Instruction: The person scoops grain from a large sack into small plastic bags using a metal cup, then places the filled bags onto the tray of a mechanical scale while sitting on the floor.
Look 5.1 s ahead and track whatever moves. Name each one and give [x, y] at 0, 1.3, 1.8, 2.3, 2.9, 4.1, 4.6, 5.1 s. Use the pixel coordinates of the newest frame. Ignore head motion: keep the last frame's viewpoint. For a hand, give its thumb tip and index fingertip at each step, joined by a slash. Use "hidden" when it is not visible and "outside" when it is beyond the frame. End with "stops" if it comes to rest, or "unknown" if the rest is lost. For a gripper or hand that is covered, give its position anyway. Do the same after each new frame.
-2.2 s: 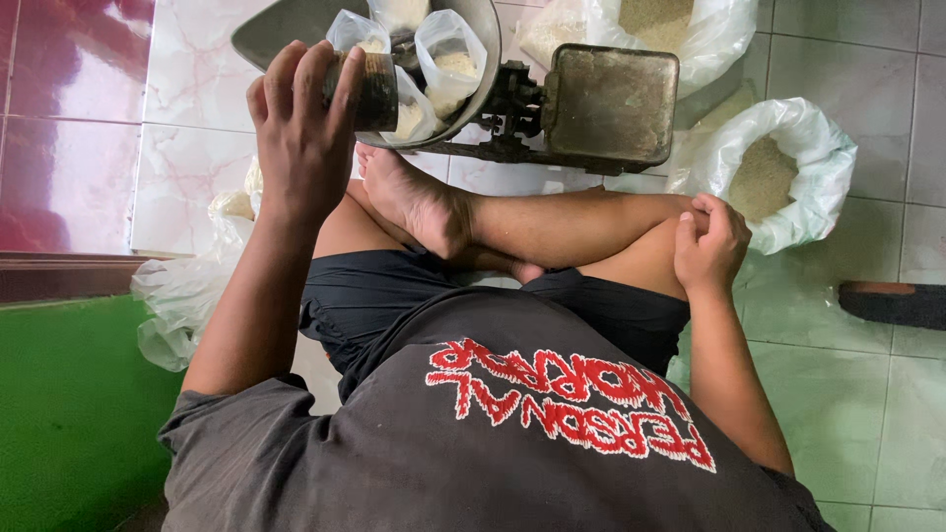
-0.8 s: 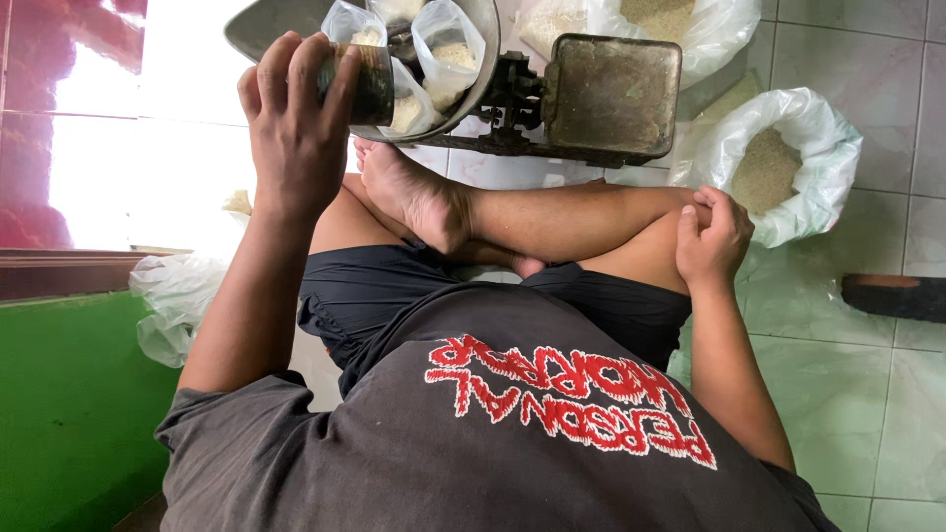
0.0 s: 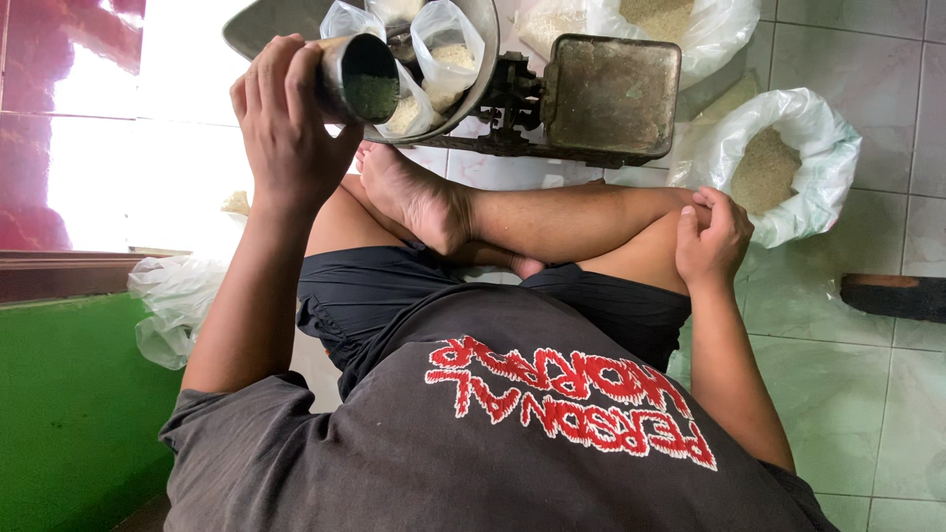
metal cup: [352, 80] hidden [560, 205] [620, 191] [617, 182] [613, 179] [703, 110] [723, 23]
small plastic bag of grain: [411, 111] [411, 111] [411, 111] [411, 111] [404, 92] [403, 94] [406, 107] [406, 107]
right hand: [692, 211]/[700, 191] [692, 213]/[701, 193] [611, 223]/[617, 193] [653, 189]/[625, 162] [650, 180]/[618, 166] [648, 173]/[611, 162] [765, 100]/[726, 86] [727, 20]/[763, 8]

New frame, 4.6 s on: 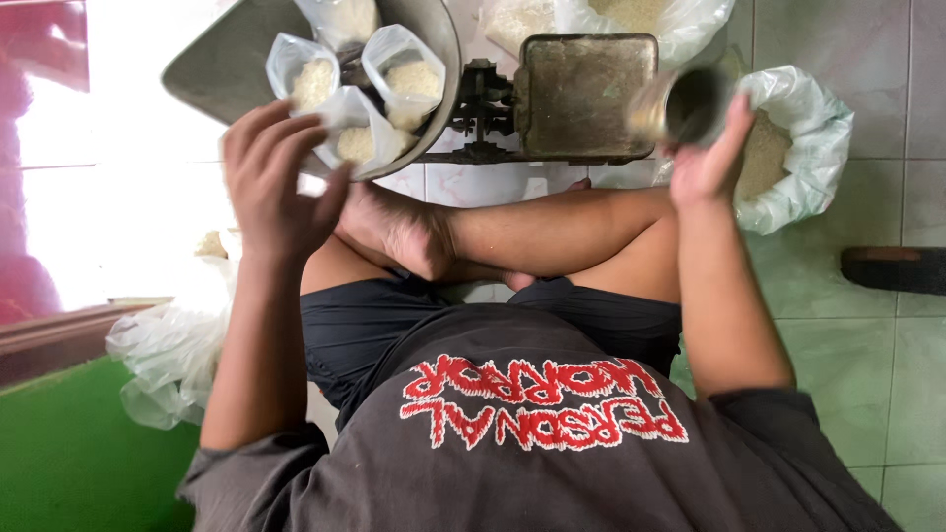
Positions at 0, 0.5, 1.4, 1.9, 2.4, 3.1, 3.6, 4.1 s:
metal cup: [680, 108] [697, 6] outside [717, 82] [630, 73] stops
left hand: [352, 158]/[326, 136] [293, 182]/[276, 168] [314, 178]/[296, 158] [309, 196]/[297, 185] stops
right hand: [742, 96]/[702, 79] [700, 4]/outside outside [776, 61]/[741, 48] [605, 97]/[672, 30] [606, 89]/[678, 28] [603, 89]/[678, 30] [601, 92]/[672, 35]

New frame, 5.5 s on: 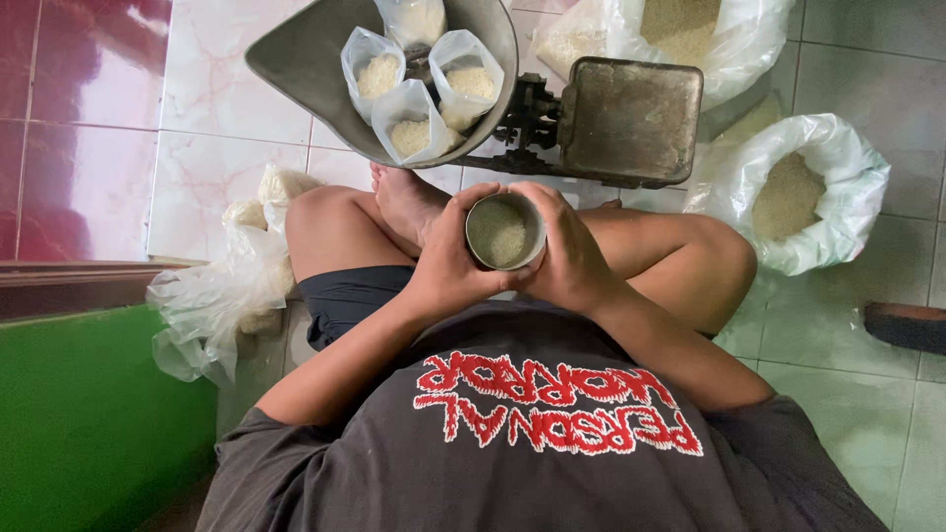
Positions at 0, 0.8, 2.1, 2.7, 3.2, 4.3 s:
metal cup: [504, 232] [357, 111] [366, 109] stops
left hand: [527, 276]/[491, 182] [353, 127]/[331, 64] [360, 105]/[370, 66] [365, 104]/[380, 67] [367, 104]/[380, 66] [363, 104]/[371, 62]
right hand: [489, 271]/[523, 188] [671, 132]/[682, 110] stops

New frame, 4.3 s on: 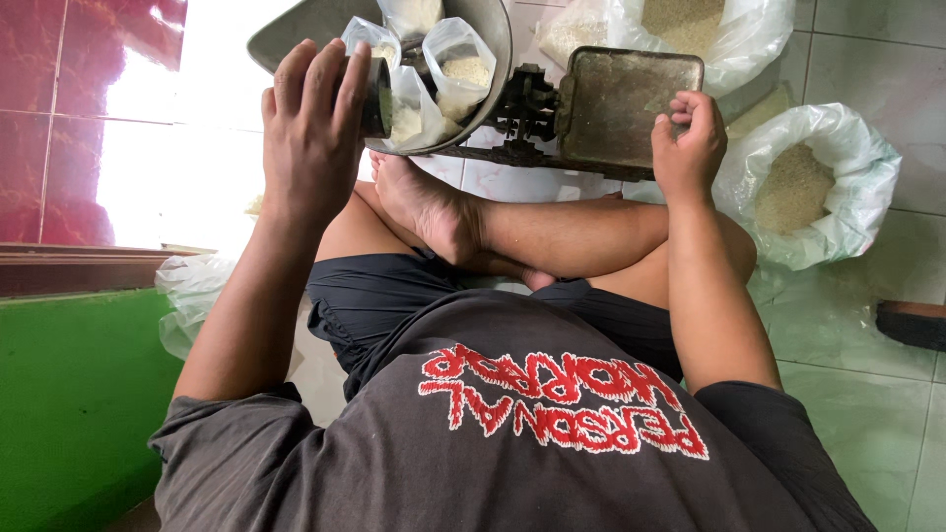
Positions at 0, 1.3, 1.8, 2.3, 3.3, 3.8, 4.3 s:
metal cup: [358, 98] [356, 91] [314, 50] [394, 21] [427, 39] [433, 38] [437, 43]
left hand: [354, 94]/[359, 50] [356, 87]/[359, 42] [345, 102]/[285, 16] [373, 53]/outside [415, 49]/outside [412, 42]/outside [407, 47]/outside

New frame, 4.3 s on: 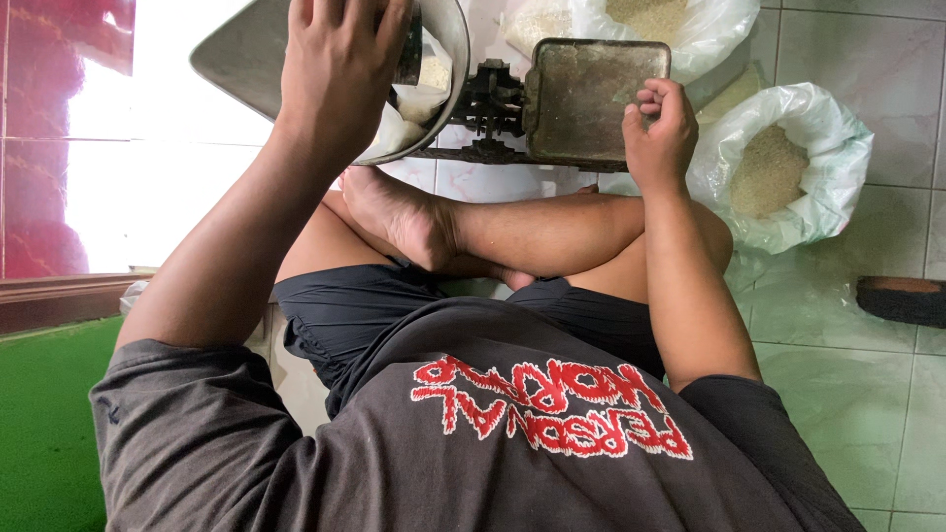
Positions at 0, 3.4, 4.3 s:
metal cup: [390, 44] hidden [627, 124]
right hand: [635, 110]/[647, 87] [629, 117]/[640, 92] [597, 148]/[661, 107]

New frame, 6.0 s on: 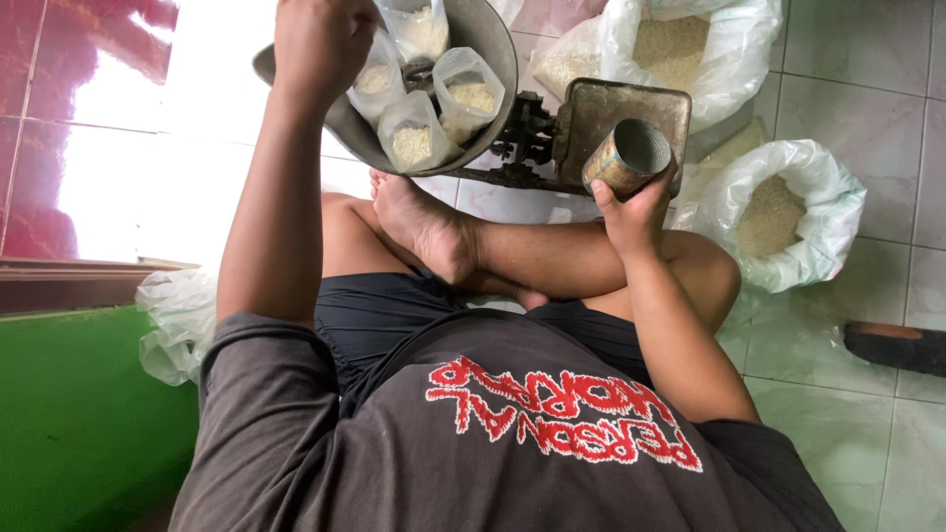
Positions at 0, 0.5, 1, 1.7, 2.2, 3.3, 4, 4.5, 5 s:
metal cup: [628, 160] [674, 157] [785, 54] [780, 63] hidden [770, 82] stops
small plastic bag of grain: [375, 78] [443, 70] stops
left hand: [353, 28]/[355, 37] [327, 45]/[329, 20] [346, 177]/[336, 165] [367, 197]/[358, 195] [374, 203]/[359, 190] [367, 214]/[354, 196] stops
right hand: [598, 179]/[656, 146] [642, 183]/[702, 148] [780, 84]/[819, 39] [758, 78]/[809, 77] [750, 80]/[742, 73] [741, 109]/[769, 129] unknown

